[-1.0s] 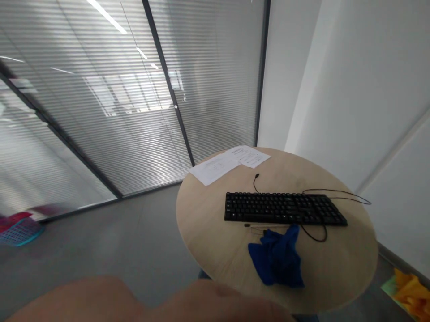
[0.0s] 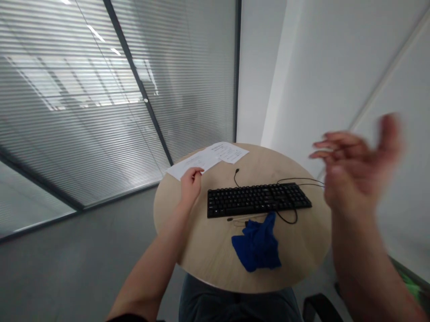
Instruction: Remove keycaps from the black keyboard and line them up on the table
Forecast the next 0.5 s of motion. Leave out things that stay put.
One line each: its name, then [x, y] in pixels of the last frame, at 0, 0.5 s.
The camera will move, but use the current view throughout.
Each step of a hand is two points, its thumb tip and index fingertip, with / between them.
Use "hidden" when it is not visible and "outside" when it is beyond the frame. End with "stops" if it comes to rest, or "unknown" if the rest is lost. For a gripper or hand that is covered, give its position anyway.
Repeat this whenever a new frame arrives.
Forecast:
left hand: [197, 175]/[203, 173] [209, 185]/[210, 186]

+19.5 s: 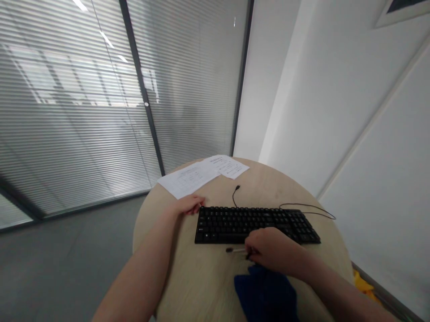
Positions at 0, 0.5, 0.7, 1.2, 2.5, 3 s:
black wire keycap puller: [249, 256] [218, 189] [213, 191] [205, 195] [205, 198] [205, 204]
left hand: [209, 197]/[203, 208] [204, 199]/[201, 206] [203, 200]/[200, 207] [198, 212]/[201, 210] stops
right hand: [253, 256]/[252, 256] [218, 188]/[216, 186] [213, 187]/[212, 186] [205, 195]/[205, 193] [208, 193]/[208, 196] [206, 197]/[207, 200]

